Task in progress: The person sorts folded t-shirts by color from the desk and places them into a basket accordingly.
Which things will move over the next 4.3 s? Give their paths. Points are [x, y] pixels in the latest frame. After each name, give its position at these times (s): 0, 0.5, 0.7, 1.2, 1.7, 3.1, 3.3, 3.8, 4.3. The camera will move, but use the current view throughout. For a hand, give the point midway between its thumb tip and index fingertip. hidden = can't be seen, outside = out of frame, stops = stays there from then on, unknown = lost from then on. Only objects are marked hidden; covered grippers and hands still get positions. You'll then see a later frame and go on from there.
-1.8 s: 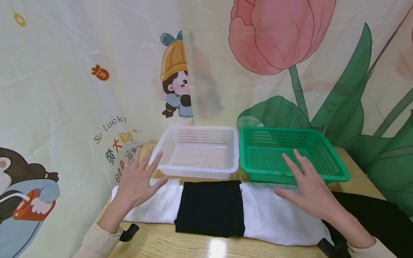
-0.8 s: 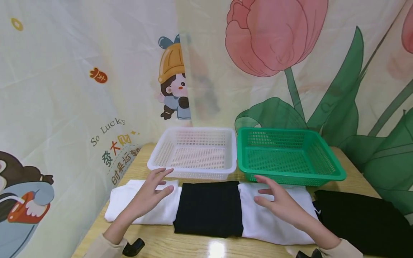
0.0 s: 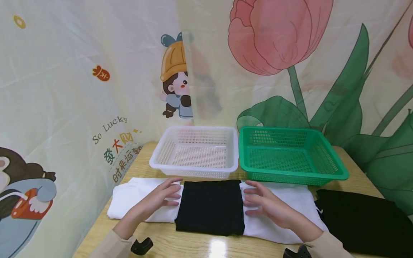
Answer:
folded black t-shirt: [210, 207] [210, 207] [210, 207] [210, 205] [210, 205] [209, 205] [210, 205] [201, 198] [192, 171]
left hand: [179, 183] [182, 183] [183, 183] [185, 183] [182, 183] [192, 192] [192, 192] [181, 184] [169, 155]
right hand: [245, 189] [240, 191] [240, 191] [236, 190] [240, 190] [224, 194] [225, 194] [219, 188] [212, 162]

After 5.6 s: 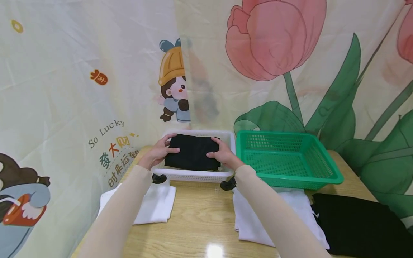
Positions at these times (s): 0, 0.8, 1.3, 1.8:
left hand: [177, 142] [178, 149] [179, 153] [179, 155]
right hand: [207, 146] [206, 152] [206, 156] [205, 158]

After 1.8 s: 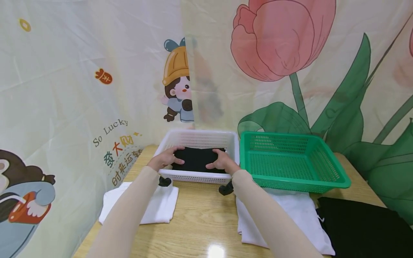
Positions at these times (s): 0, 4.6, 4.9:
folded black t-shirt with logo: [367, 228] [368, 236] [364, 228]
left hand: [182, 155] [343, 228] [336, 216]
right hand: [208, 158] [377, 225] [377, 212]

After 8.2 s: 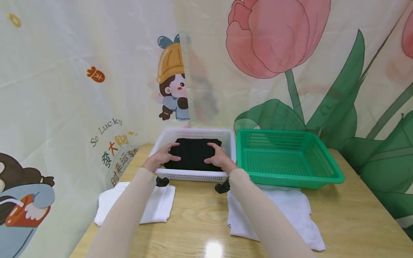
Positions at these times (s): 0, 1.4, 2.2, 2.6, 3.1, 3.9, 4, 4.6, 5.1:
left hand: [178, 151] [178, 152] [182, 147] [199, 162] [219, 192] [233, 199] [234, 199] [241, 205] [245, 207]
right hand: [204, 152] [205, 154] [246, 145] [287, 155] [315, 191] [311, 207] [310, 207] [295, 209] [291, 212]

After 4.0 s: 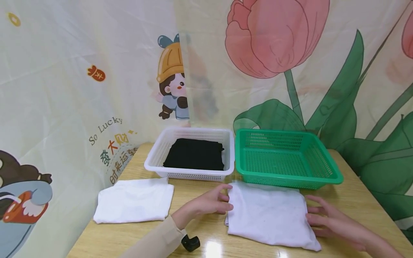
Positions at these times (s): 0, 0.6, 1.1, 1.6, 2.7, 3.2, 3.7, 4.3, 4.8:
larger folded white t-shirt: [270, 214] [267, 218] [266, 220] [266, 220] [298, 199] [293, 159] [287, 150] [283, 154] [281, 157]
left hand: [231, 198] [239, 204] [242, 206] [244, 208] [265, 182] [266, 148] [264, 142] [261, 149] [261, 152]
right hand: [308, 208] [293, 209] [289, 212] [286, 212] [324, 184] [321, 148] [309, 140] [301, 149] [297, 152]

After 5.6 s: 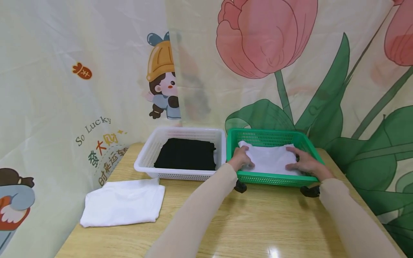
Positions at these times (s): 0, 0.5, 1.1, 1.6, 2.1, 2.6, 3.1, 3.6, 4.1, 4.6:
smaller folded white t-shirt: [123, 203] [123, 203] [123, 203] [123, 203] [123, 203] [123, 203] [123, 203] [123, 203] [138, 204] [138, 204]
left hand: [250, 157] [251, 153] [243, 142] [206, 147] [171, 160] [135, 178] [106, 190] [106, 198] [118, 197] [116, 196]
right hand: [286, 157] [288, 158] [290, 148] [287, 154] [268, 169] [242, 187] [207, 196] [182, 197] [175, 199] [169, 198]

